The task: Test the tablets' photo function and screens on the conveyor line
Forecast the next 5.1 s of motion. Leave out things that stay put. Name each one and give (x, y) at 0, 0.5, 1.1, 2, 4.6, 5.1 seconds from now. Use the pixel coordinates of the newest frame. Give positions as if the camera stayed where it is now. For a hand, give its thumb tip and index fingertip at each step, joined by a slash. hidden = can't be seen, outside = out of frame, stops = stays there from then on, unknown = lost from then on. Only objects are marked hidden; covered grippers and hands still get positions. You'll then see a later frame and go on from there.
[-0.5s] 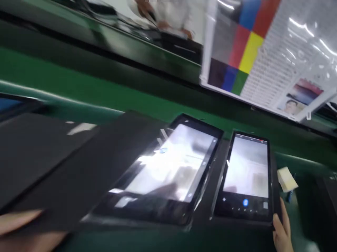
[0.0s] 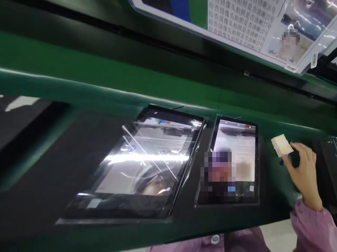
white sponge block: (282, 145) (274, 152) (270, 156) hidden (231, 160) (298, 173)
right hand: (284, 157)/(289, 146) (273, 160)/(282, 151) (267, 165)/(276, 159) unknown

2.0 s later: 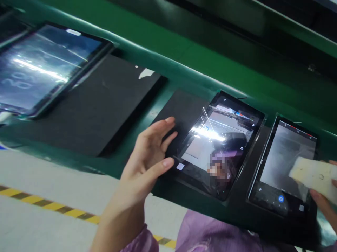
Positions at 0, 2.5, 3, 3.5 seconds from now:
white sponge block: hidden (300, 170) outside outside
left hand: (171, 154)/(166, 121) (158, 139)/(194, 125) (170, 147)/(189, 141) (226, 194)/(236, 192)

